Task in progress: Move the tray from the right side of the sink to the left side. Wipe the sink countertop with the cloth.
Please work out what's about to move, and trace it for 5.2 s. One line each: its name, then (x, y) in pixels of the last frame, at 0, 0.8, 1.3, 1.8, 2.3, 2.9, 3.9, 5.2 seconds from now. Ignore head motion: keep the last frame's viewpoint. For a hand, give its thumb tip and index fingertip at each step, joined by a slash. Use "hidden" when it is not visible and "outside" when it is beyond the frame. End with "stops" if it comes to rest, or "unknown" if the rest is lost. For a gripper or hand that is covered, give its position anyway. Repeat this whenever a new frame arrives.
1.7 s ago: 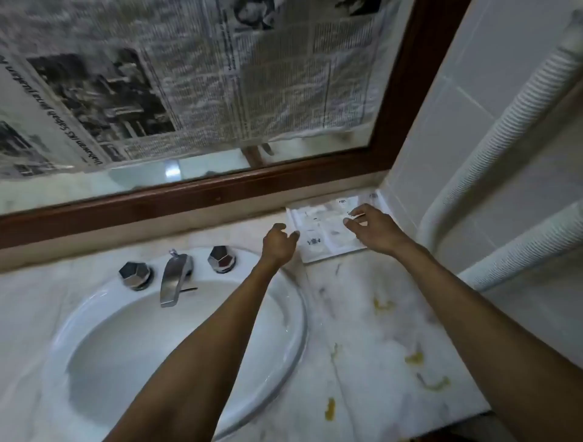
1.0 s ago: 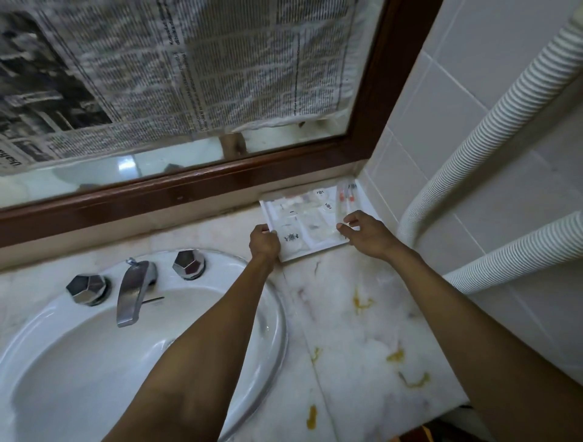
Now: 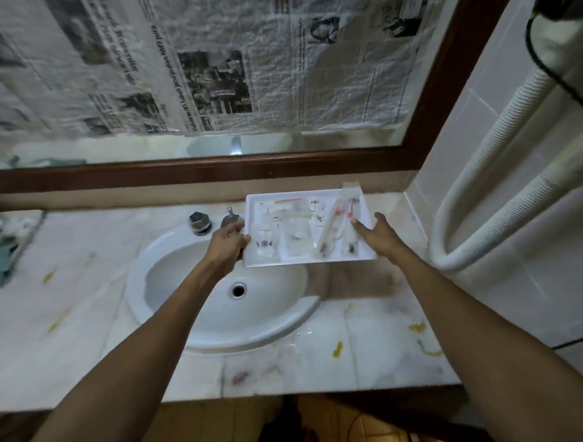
white plastic tray of toiletries: (307, 227) (65, 257) outside outside outside outside outside outside
teal cloth: (6, 258) (6, 258) (6, 258) (6, 258) (6, 258) (6, 258) (6, 258) outside
left hand: (247, 241)/(248, 227) outside outside outside outside outside outside outside
right hand: (352, 217)/(375, 214) (85, 242)/(114, 220) outside outside outside outside outside outside

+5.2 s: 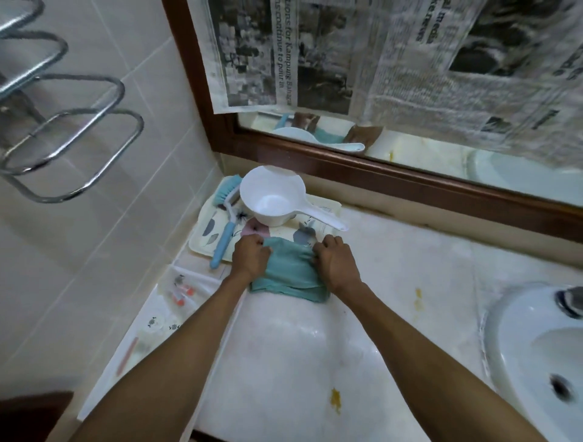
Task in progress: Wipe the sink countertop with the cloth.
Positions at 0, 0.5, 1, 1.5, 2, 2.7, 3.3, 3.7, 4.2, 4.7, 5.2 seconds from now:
teal cloth: (291, 269) (375, 274) (404, 239) (385, 240) (435, 259) (445, 283) (444, 306) (445, 285) (426, 270) (416, 278) (362, 321)
left hand: (266, 251)/(263, 253) (365, 251)/(364, 247) (396, 207)/(381, 203) (432, 241)/(394, 221) (479, 263)/(467, 242) (482, 298)/(480, 274) (479, 325)/(485, 304) (481, 300)/(480, 277) (463, 283)/(456, 262) (447, 293)/(450, 273) (391, 347)/(394, 320)
right hand: (322, 269)/(323, 263) (415, 273)/(421, 278) (466, 227)/(471, 234) (491, 274)/(498, 263) (514, 273)/(513, 263) (525, 275)/(520, 264) (521, 282)/(513, 273) (518, 283)/(512, 274) (515, 299)/(506, 289) (515, 307)/(506, 298) (464, 308)/(470, 297)

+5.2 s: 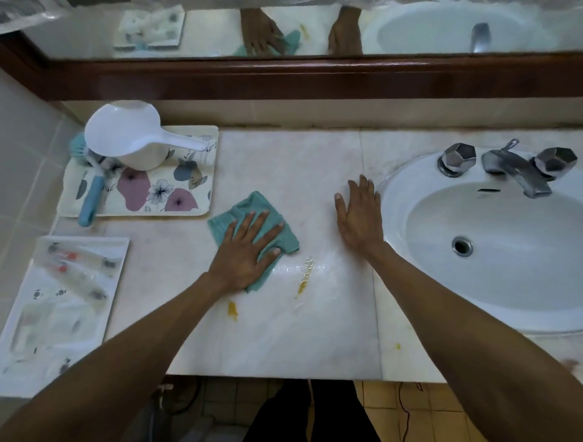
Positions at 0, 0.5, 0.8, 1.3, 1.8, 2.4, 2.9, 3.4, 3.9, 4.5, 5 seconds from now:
teal cloth: (253, 237) (249, 240) (253, 227) (185, 257) (166, 293) (177, 305) (185, 311) (202, 300) (251, 289) (309, 298) (338, 302)
left hand: (275, 251)/(279, 226) (279, 256)/(276, 224) (291, 229)/(296, 207) (214, 246)/(213, 220) (200, 279)/(195, 252) (221, 291)/(202, 262) (226, 294)/(205, 267) (238, 280)/(220, 258) (284, 295)/(290, 267) (338, 313)/(348, 285) (375, 319)/(375, 284)
right hand: (341, 196)/(352, 185) (333, 216)/(347, 199) (333, 217)/(348, 198) (333, 219)/(348, 200) (329, 236)/(343, 216) (324, 252)/(338, 233) (330, 277)/(340, 252) (332, 281)/(341, 257) (408, 249)/(415, 240) (412, 254)/(409, 256) (410, 252)/(411, 256)

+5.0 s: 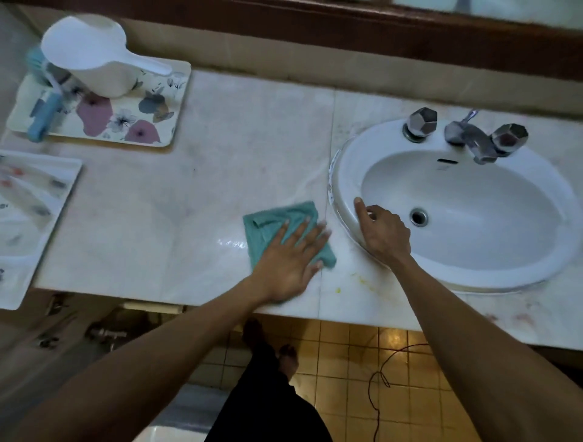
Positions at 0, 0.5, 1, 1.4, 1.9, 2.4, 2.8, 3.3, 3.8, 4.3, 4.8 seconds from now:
teal cloth: (286, 242) (278, 220) (305, 255) (302, 273) (383, 311) (416, 307) (404, 310) (481, 327) (535, 331) (571, 325) outside
left hand: (319, 260)/(324, 229) (316, 219)/(303, 196) (334, 257)/(318, 229) (327, 275)/(315, 245) (402, 327)/(403, 292) (447, 307)/(414, 281) (423, 323)/(413, 287) (508, 338)/(482, 305) (564, 348)/(543, 313) outside/(575, 302) outside
right hand: (360, 200)/(364, 211) (367, 209)/(378, 238) (395, 235)/(391, 245) (463, 261)/(458, 277) (460, 259)/(451, 270) (467, 255)/(452, 253) (475, 262)/(451, 263) (545, 271)/(537, 280) (575, 285)/(553, 281) outside outside

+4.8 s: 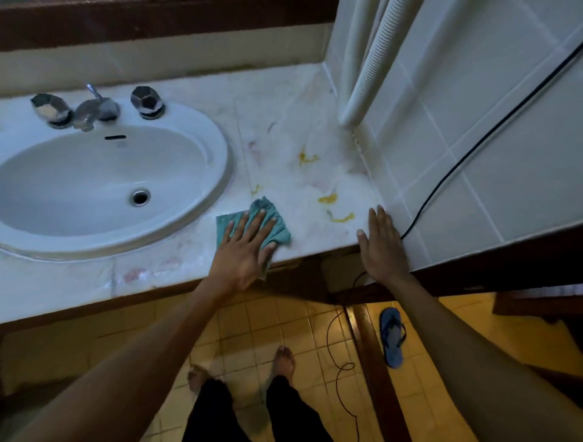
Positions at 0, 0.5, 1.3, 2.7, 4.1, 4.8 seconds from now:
teal cloth: (252, 231) (325, 202) (300, 186) (288, 166) (258, 151) (211, 85)
left hand: (269, 242)/(267, 217) (345, 214)/(344, 195) (316, 196)/(318, 176) (301, 175)/(304, 157) (273, 158)/(270, 141) (226, 82)/(219, 71)
right hand: (361, 231)/(374, 211) (363, 234)/(376, 210) (362, 236)/(375, 211) (344, 177)/(355, 162) (303, 154)/(309, 140) (286, 110)/(298, 98)

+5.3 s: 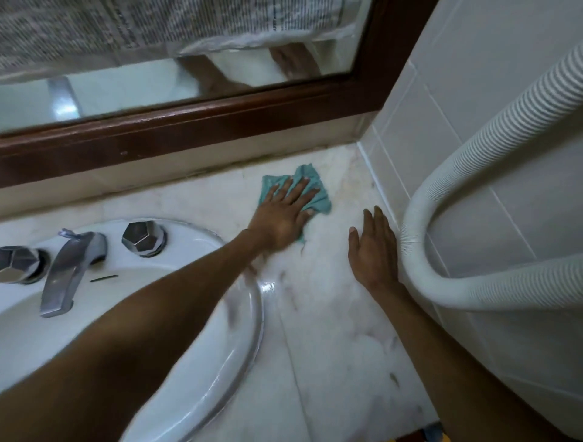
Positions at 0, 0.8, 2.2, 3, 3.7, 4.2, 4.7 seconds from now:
teal cloth: (294, 195) (310, 199) outside outside outside outside outside
left hand: (309, 208)/(311, 186) (323, 216)/(329, 193) outside outside outside outside outside
right hand: (355, 230)/(369, 213) (358, 241)/(374, 225) (236, 436)/(237, 400) outside outside outside outside

